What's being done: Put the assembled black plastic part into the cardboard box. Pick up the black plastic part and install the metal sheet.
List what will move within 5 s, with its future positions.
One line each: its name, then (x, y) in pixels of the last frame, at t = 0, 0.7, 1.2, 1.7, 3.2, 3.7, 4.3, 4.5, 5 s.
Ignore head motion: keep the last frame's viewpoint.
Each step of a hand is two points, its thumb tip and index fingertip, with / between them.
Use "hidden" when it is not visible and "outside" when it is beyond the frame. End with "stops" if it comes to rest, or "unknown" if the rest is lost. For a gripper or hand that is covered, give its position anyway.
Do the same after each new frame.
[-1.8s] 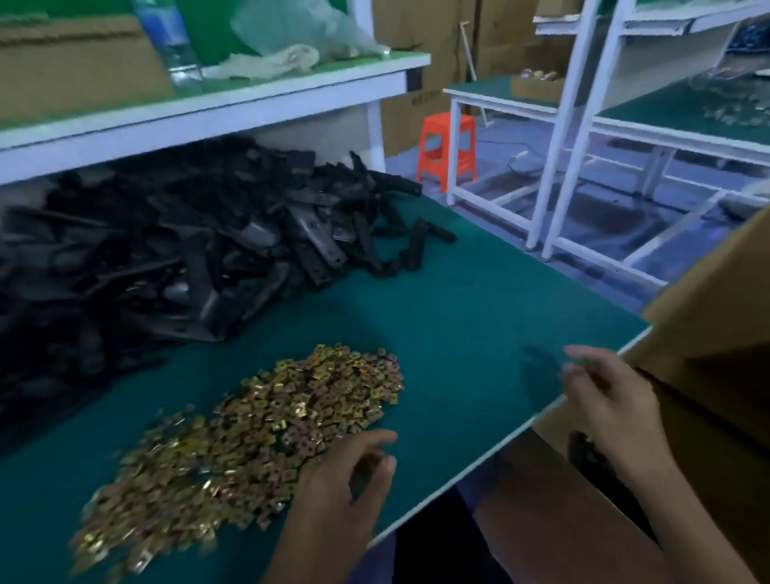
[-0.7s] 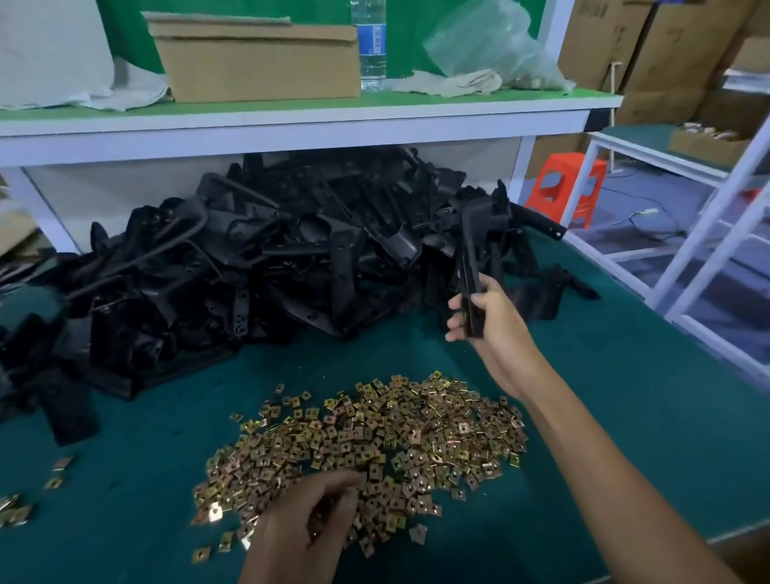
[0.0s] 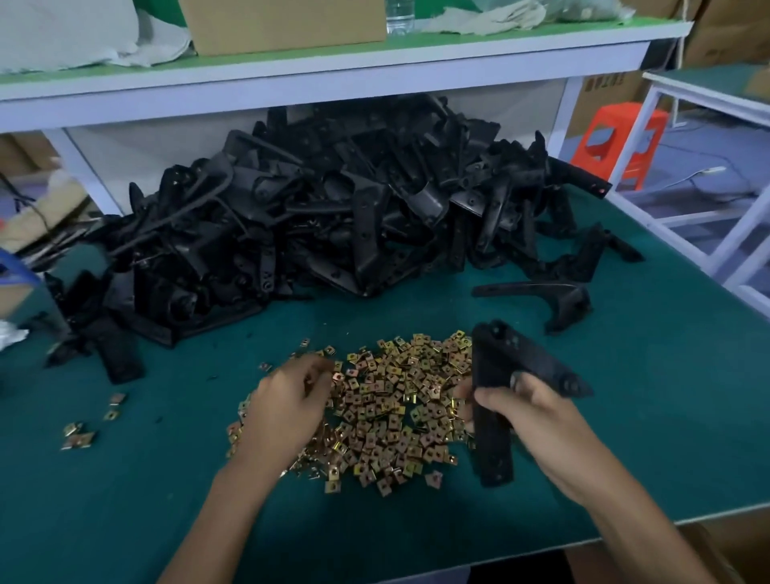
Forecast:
black plastic bracket: (496, 371) (438, 410) (410, 422) (415, 422) (414, 428) (419, 427) (421, 430) stops
brass metal clip: hidden hidden (378, 363) (397, 393) hidden (389, 414) stops
left hand: (326, 373)/(335, 367) (345, 346)/(350, 346) (369, 368)/(388, 352) (389, 393)/(403, 379) (384, 416)/(400, 398) (400, 426)/(401, 402) (359, 349)/(356, 340) (356, 352)/(353, 355) (349, 337)/(359, 339)
right hand: (468, 394)/(463, 386) (430, 415)/(413, 416) (406, 434)/(442, 462) (401, 435)/(414, 468) (404, 436)/(398, 443) (401, 450)/(402, 444) (390, 468)/(406, 440) stops

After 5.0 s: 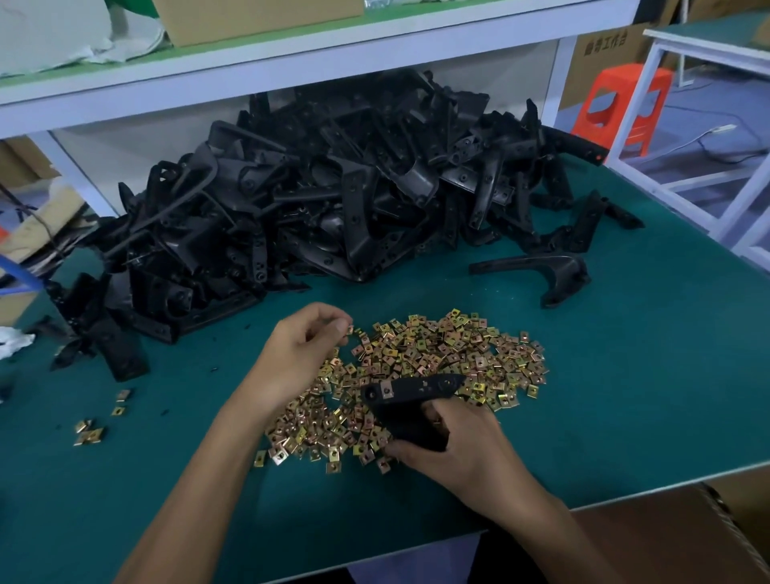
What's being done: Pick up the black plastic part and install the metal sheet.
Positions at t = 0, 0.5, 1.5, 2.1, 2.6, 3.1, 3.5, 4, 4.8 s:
black plastic bracket: (404, 409) (406, 411) (407, 415) (408, 411) (400, 404) (412, 409) (418, 399) (546, 449) outside
brass metal clip: (386, 389) (383, 393) hidden hidden (371, 406) (377, 403) (400, 380) (515, 403) hidden
brass metal clip: (349, 330) (411, 347) (416, 376) (409, 385) (407, 395) (417, 392) (446, 379) (570, 409) hidden
left hand: (342, 321)/(351, 323) (407, 351)/(417, 341) (407, 379)/(423, 369) (404, 389)/(419, 371) (412, 410)/(423, 374) (419, 413)/(419, 380) (419, 400)/(405, 366) (541, 438)/(529, 404) outside
right hand: (387, 444)/(399, 415) (388, 445)/(399, 418) (384, 451)/(394, 414) (398, 417)/(398, 428) (398, 415)/(407, 432) (393, 441)/(403, 430) (417, 405)/(419, 420) (560, 501)/(556, 462) outside

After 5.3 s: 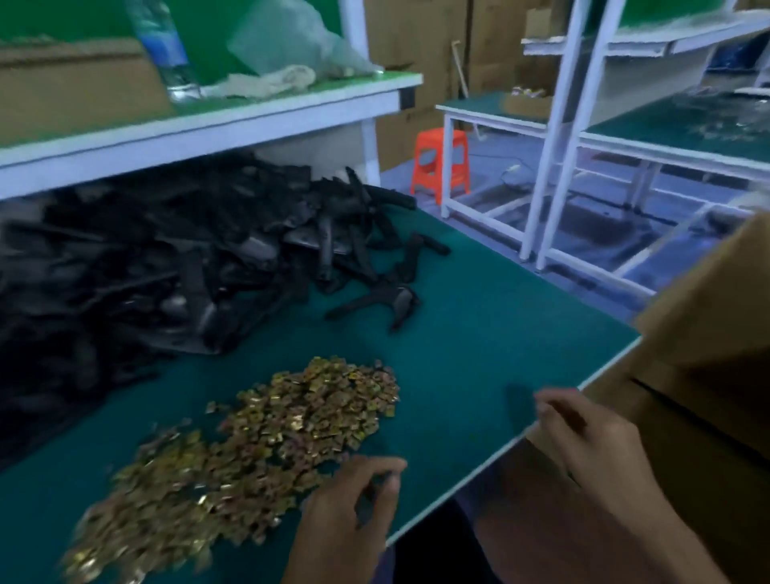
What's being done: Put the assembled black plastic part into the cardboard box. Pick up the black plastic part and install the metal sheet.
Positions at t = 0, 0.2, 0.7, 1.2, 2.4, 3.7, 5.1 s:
black plastic bracket: (385, 297) (385, 297) (374, 285) (337, 398) (297, 409) (295, 403) (277, 415)
brass metal clip: hidden hidden hidden hidden (206, 383) (214, 412) (222, 435)
left hand: (396, 472)/(414, 469) (276, 490)/(286, 479) (221, 518)/(221, 489) (217, 407)/(224, 402) (202, 385)/(212, 374) (220, 420)/(220, 400) (247, 443)/(217, 416)
right hand: (539, 404)/(533, 404) (391, 341)/(388, 336) (327, 295)/(341, 306) (322, 438)/(339, 381) (273, 447)/(299, 391) (282, 447)/(291, 394) (275, 463)/(279, 408)

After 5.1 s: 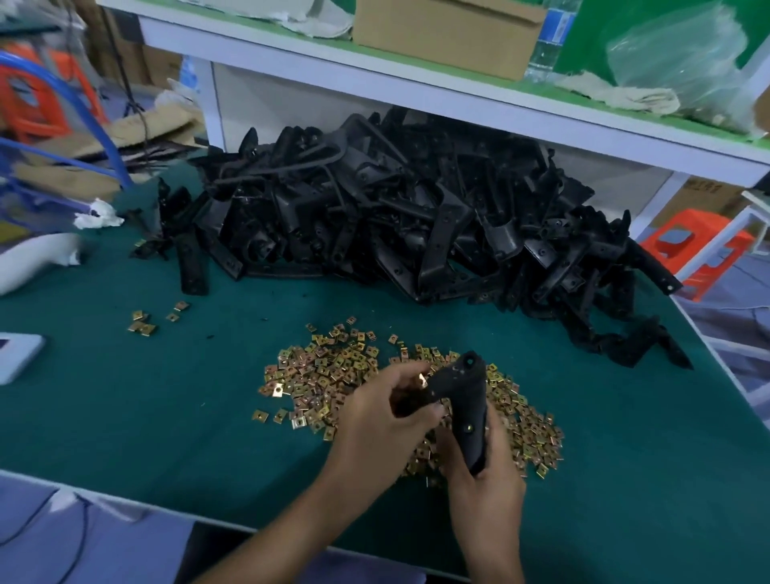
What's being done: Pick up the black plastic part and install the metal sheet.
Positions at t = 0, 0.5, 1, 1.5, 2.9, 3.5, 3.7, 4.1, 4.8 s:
black plastic bracket: (464, 397) (478, 399) (475, 398) (477, 397) (471, 402) (477, 406) (492, 409) (494, 416) (552, 472)
brass metal clip: (422, 380) (440, 388) (435, 388) (436, 388) (425, 390) (447, 385) (455, 383) (471, 378) (543, 420)
brass metal clip: hidden hidden hidden hidden (462, 357) (476, 368) (480, 371) (513, 375) (588, 437)
left hand: (438, 403)/(427, 362) (456, 393)/(458, 373) (392, 328)/(398, 322) (421, 327)/(430, 325) (462, 363)/(475, 354) (476, 380)/(484, 357) (491, 402)/(489, 371) (514, 395)/(523, 369) (584, 462)/(612, 440)
right hand: (436, 432)/(468, 392) (445, 427)/(479, 399) (446, 427)/(478, 402) (450, 430)/(483, 401) (450, 432)/(478, 395) (451, 428)/(483, 392) (457, 430)/(484, 399) (460, 433)/(469, 434) (524, 482)/(515, 482)

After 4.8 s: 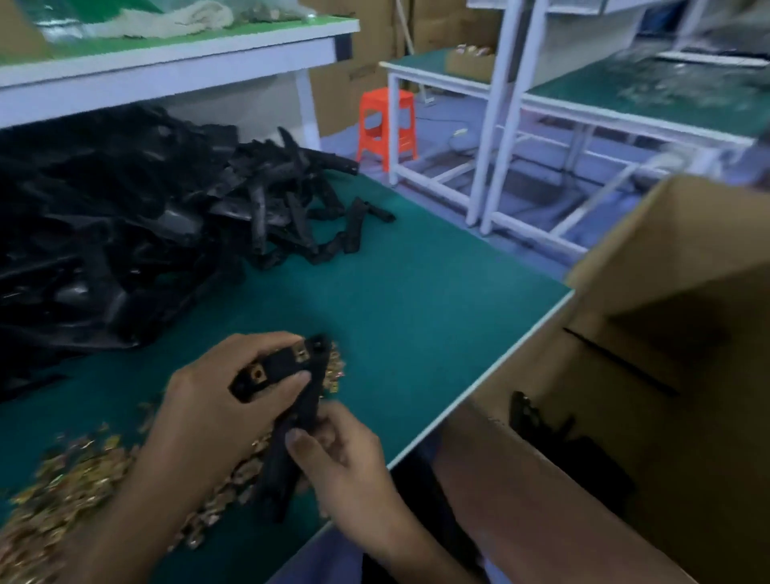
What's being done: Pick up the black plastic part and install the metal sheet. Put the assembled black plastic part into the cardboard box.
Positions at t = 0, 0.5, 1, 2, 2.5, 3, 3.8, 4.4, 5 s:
black plastic bracket: (295, 403) (642, 400) hidden hidden hidden hidden hidden hidden hidden
black plastic bracket: (102, 277) (102, 277) (102, 277) (118, 283) (249, 425) (239, 382) (206, 425) (208, 424) (208, 440)
brass metal clip: (257, 373) (650, 362) hidden hidden hidden hidden hidden hidden hidden
brass metal clip: (301, 352) (691, 383) hidden hidden hidden hidden hidden hidden hidden
brass metal clip: hidden hidden hidden hidden hidden hidden (126, 387) (81, 385) (165, 415)
left hand: (302, 377)/(302, 345) (458, 396)/(470, 375) (190, 368)/(198, 352) (124, 321)/(130, 322) (202, 438)/(234, 434) (194, 406)/(199, 404) (118, 393)/(128, 374) (68, 399)/(78, 377) (152, 418)/(169, 404)
right hand: (287, 429)/(291, 432) (598, 423)/(613, 412) (387, 413)/(376, 393) (298, 421)/(278, 419) (247, 451)/(272, 398) (250, 427)/(260, 374) (237, 465)/(242, 416) (237, 465)/(242, 414) (244, 478)/(243, 423)

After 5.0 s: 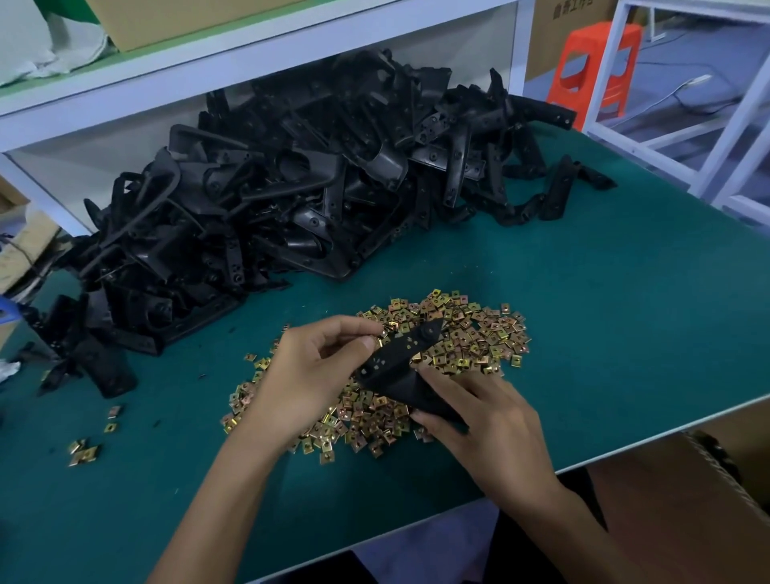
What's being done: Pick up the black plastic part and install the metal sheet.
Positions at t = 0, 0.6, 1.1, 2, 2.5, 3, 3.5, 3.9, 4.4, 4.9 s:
black plastic bracket: (399, 371) (399, 373) (395, 377) (401, 365) (403, 364) (401, 367) (404, 370) (406, 373) (417, 369) (434, 355)
brass metal clip: (379, 338) (375, 350) (369, 367) (384, 351) (384, 350) (380, 353) (381, 353) (381, 352) (381, 352) (410, 330)
brass metal clip: hidden hidden hidden hidden hidden (395, 302) (413, 324) (412, 330) (414, 335) (447, 318)
left hand: (368, 338)/(385, 331) (369, 347)/(379, 341) (363, 359)/(376, 353) (317, 314)/(324, 314) (330, 309)/(325, 305) (393, 305)/(393, 301) (403, 321)/(417, 319) (411, 337)/(418, 323) (426, 353)/(421, 318) (412, 355)/(394, 323)
right hand: (422, 415)/(428, 366) (425, 419)/(431, 368) (422, 414)/(425, 369) (428, 412)/(436, 364) (427, 407)/(437, 362) (425, 414)/(434, 365) (421, 416)/(431, 367) (421, 416)/(430, 366) (426, 406)/(433, 361) (437, 397)/(450, 352)

